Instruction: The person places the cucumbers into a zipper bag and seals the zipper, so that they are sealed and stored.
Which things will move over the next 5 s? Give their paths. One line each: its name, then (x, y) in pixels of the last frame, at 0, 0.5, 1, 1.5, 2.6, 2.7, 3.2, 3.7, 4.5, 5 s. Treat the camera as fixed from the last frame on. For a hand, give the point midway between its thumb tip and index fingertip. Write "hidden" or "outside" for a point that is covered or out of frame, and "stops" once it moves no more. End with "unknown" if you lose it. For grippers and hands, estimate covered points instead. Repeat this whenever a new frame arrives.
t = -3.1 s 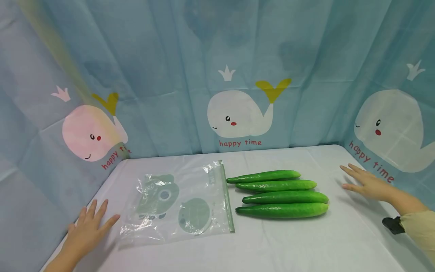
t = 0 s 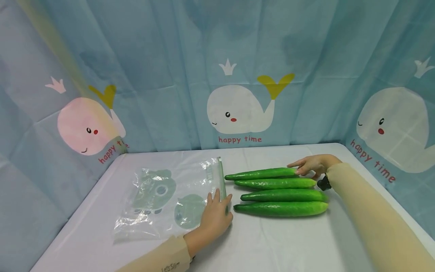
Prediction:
green cucumber: (263, 174) (263, 174) (264, 171) (261, 167) (248, 167) (247, 167) (240, 168) (235, 169) (226, 170) (222, 170)
left hand: (226, 207) (219, 204) (214, 198) (212, 193) (212, 189) stops
right hand: (289, 171) (290, 173) (289, 165) (288, 160) (276, 164) (275, 164) (269, 164) (263, 165) (254, 165) (250, 164)

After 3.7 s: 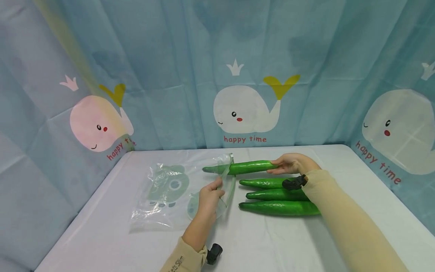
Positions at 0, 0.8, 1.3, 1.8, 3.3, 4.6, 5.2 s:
green cucumber: (241, 168) (232, 169) (227, 168) (222, 168) (213, 169) (205, 169) (200, 170)
right hand: (268, 164) (259, 164) (255, 164) (249, 164) (238, 166) (232, 167) (227, 167)

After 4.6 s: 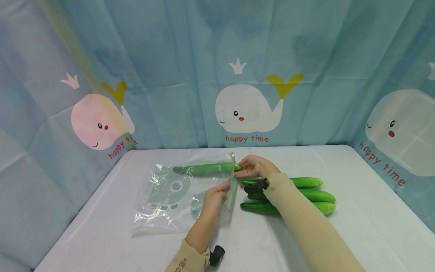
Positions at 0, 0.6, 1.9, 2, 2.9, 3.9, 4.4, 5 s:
green cucumber: (207, 168) (201, 169) (196, 172) stops
right hand: (233, 167) (228, 167) (259, 156) (264, 156) (293, 167) (301, 185) (302, 186) (306, 174)

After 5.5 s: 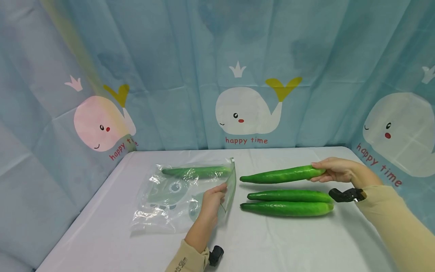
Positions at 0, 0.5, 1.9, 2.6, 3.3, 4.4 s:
green cucumber: (283, 175) (274, 177) (251, 178) (245, 178) (237, 178) (229, 178)
right hand: (309, 170) (299, 170) (272, 173) (266, 174) (260, 174) (251, 174)

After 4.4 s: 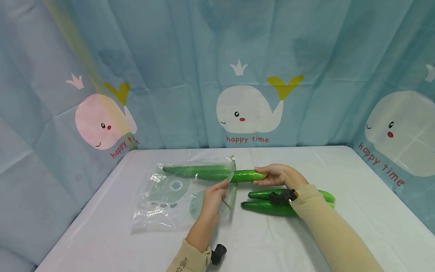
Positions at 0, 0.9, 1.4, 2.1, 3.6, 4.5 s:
green cucumber: (229, 176) (221, 175) (217, 175) (211, 176) (204, 177) (197, 179)
right hand: (251, 173) (245, 173) (241, 172) (235, 173) (228, 172) (224, 178)

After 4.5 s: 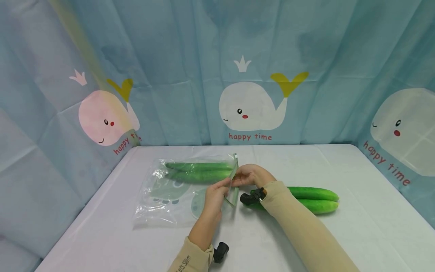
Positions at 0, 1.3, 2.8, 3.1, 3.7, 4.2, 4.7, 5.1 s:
green cucumber: (296, 193) (296, 193) (294, 193) (294, 193) (299, 183) (293, 182) (282, 184) (276, 185)
right hand: (226, 176) (279, 165) (300, 196) (300, 196) (303, 184) (299, 183) (290, 183) (284, 183)

